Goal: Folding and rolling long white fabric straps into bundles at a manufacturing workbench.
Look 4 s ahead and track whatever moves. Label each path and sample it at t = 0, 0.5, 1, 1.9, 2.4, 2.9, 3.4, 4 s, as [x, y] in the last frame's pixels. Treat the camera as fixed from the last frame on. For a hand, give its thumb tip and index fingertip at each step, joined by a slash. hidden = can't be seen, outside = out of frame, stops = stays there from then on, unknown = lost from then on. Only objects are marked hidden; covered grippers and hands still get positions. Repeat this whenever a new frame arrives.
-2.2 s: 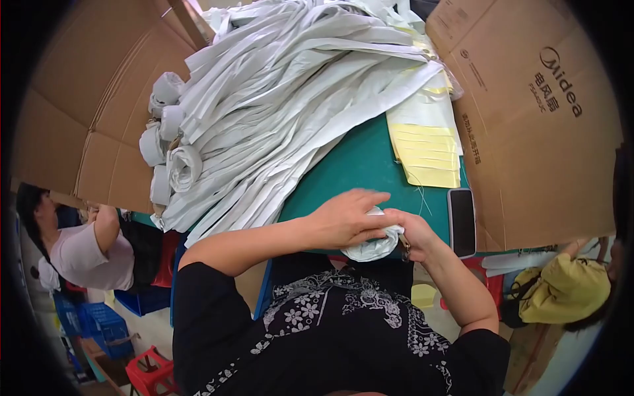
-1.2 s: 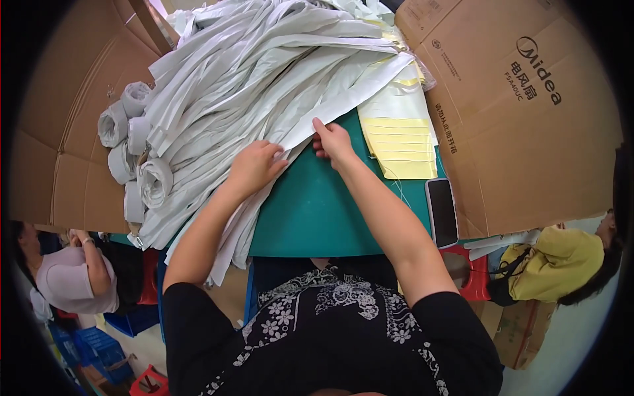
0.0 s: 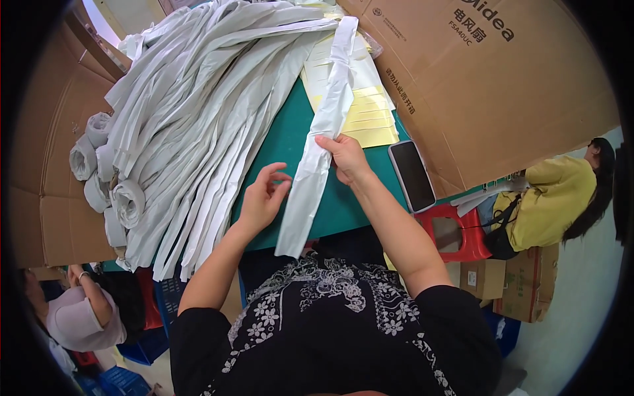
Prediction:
white fabric strap: [323, 134] [310, 147] [309, 183] [329, 193] [336, 203] [334, 199] [329, 191] [335, 196]
left hand: [287, 184]/[285, 170] [278, 220]/[294, 216] [289, 205]/[295, 212] [298, 203]/[297, 184] [317, 228]/[329, 222] [323, 225]/[329, 209] [323, 208]/[324, 205] [327, 226]/[326, 212]
right hand: [317, 138]/[314, 141] [296, 165]/[293, 160] [311, 159]/[297, 160] [325, 185]/[310, 179] [344, 179]/[319, 171] [327, 186]/[315, 177] [330, 199]/[319, 173] [333, 182]/[320, 179]

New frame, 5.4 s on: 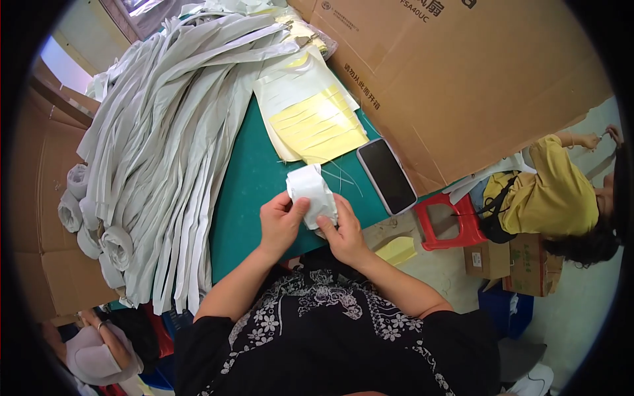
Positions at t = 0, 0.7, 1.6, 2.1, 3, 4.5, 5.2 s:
white fabric strap: [311, 195] [339, 99] [334, 99] [289, 144] [283, 162] [272, 174] [282, 181]
clear tape strip: hidden [300, 101] [194, 83] [267, 170] [250, 183] [272, 180] [281, 199]
left hand: [304, 196]/[308, 196] [288, 104]/[286, 100] [170, 71]/[201, 76] [278, 159]/[268, 175] [271, 177]/[257, 175] [271, 200]/[255, 181] [283, 210]/[285, 202]
right hand: [319, 218]/[323, 200] [351, 107]/[344, 100] [343, 107]/[335, 100] [298, 164]/[303, 148] [295, 182]/[300, 168] [291, 207]/[294, 193] [294, 201]/[295, 186]

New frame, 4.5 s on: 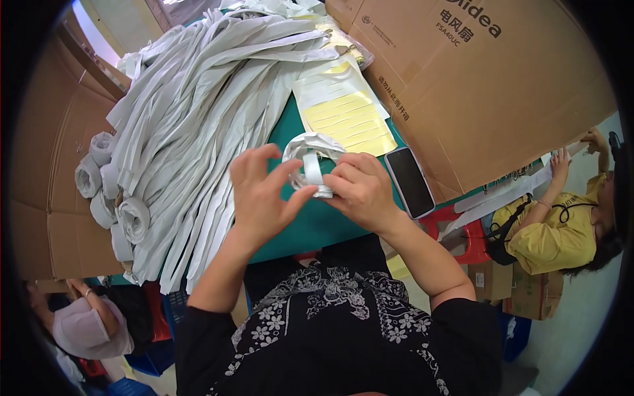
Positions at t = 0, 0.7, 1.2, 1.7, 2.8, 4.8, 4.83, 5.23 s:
white fabric strap: [312, 163] [318, 171] [320, 196] [322, 212] [314, 212] [101, 147] stops
white fabric strap: hidden hidden hidden hidden hidden [280, 190] [280, 191] [287, 202]
clear tape strip: [312, 169] [317, 188] [311, 204] [314, 207] hidden hidden hidden hidden
left hand: [308, 188]/[297, 168] [318, 198]/[322, 190] [312, 206]/[320, 192] [307, 213]/[326, 197] [307, 205]/[310, 201] [271, 216]/[272, 218] [270, 219]/[272, 222] [255, 240]/[249, 215]
right hand: [325, 197]/[331, 183] [327, 192]/[329, 179] [325, 203]/[321, 194] [326, 193]/[318, 204] [313, 185]/[306, 200] [273, 184]/[270, 182] [274, 185]/[271, 183] [282, 189]/[279, 188]

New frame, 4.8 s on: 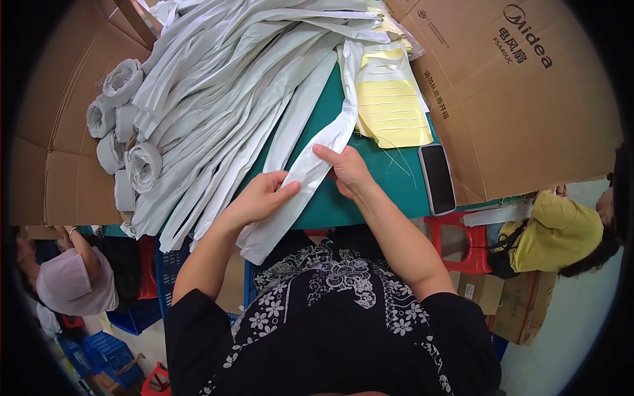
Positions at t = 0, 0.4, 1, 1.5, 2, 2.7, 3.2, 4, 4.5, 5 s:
white fabric strap: [317, 158] [321, 172] [325, 198] [333, 215] [358, 185] [355, 202] [341, 192] [336, 208] [348, 197] [349, 214]
left hand: [302, 185]/[300, 189] [281, 205]/[282, 177] [316, 202]/[325, 215] [336, 192]/[347, 204] [340, 218]/[346, 193] [353, 236]/[352, 225] [338, 205]/[338, 202] [331, 182]/[345, 193] [346, 223]/[346, 205] [346, 214]/[352, 211]
right hand: [312, 151]/[307, 149] [319, 157]/[314, 155] [332, 172]/[321, 178] [341, 209]/[339, 208] [352, 189]/[342, 187] [363, 193]/[339, 177] [340, 205]/[329, 203] [339, 198]/[334, 187] [351, 186]/[337, 173] [354, 199]/[345, 176]

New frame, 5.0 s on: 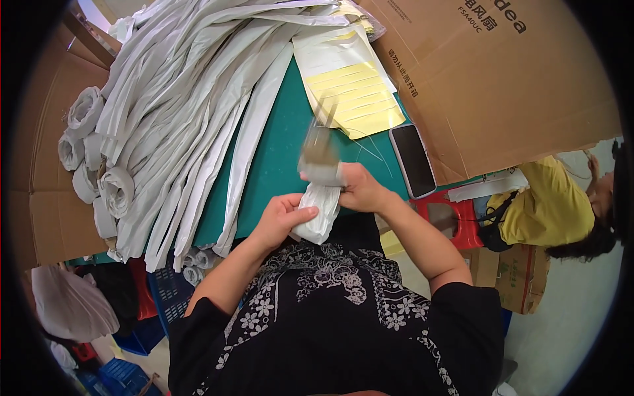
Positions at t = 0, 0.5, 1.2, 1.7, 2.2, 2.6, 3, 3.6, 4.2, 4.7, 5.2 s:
white fabric strap: [318, 210] [326, 164] [391, 80] [377, 76] [365, 75] [346, 76] [323, 116] [321, 123] [303, 143] [316, 127] [312, 152]
clear tape strip: hidden hidden hidden [346, 65] outside [307, 65] [307, 133] [286, 130] [306, 147] [329, 130] [313, 151]
left hand: [315, 211]/[322, 206] [329, 178]/[330, 168] [336, 63]/[333, 60] [344, 65]/[334, 59] outside [291, 62]/[290, 69] [324, 130]/[308, 147] [301, 140]/[290, 132] [305, 186]/[315, 141] [298, 159]/[272, 133] [312, 171]/[310, 162]
right hand: [322, 193]/[308, 172] [351, 153]/[351, 122] [408, 89]/[393, 79] [388, 84]/[379, 75] [370, 81]/[364, 77] [351, 87]/[354, 77] [329, 138]/[333, 119] [324, 145]/[328, 133] [314, 182]/[321, 159] [318, 162]/[325, 142] [323, 176]/[319, 157]

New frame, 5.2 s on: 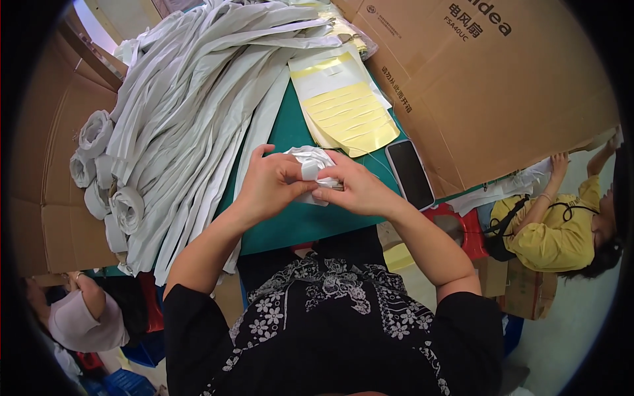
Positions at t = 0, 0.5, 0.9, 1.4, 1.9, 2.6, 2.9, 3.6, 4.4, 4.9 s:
white fabric strap: [310, 172] [313, 187] [309, 186] [316, 175] [318, 197] [259, 171] [76, 99] [100, 111] stops
white fabric strap: [252, 144] [252, 144] [252, 144] [252, 144] [252, 144] [252, 144] [252, 144] [248, 180] [273, 176] [272, 104]
clear tape strip: [310, 171] [326, 193] [321, 192] [330, 180] [325, 192] hidden hidden hidden hidden hidden
left hand: [309, 190]/[308, 182] [307, 216]/[327, 210] [310, 199]/[327, 201] [308, 221]/[313, 198] [310, 200]/[312, 192] [249, 202]/[252, 170] [91, 112]/[86, 95] [239, 235]/[246, 222] [269, 244]/[277, 236] [269, 160]/[279, 153]
right hand: [321, 195]/[317, 177] [325, 190]/[320, 192] [323, 175]/[314, 193] [329, 161]/[316, 174] [319, 174]/[310, 190] [305, 167]/[301, 153] [318, 164]/[314, 164] [246, 186]/[255, 192] [290, 115]/[271, 115] outside

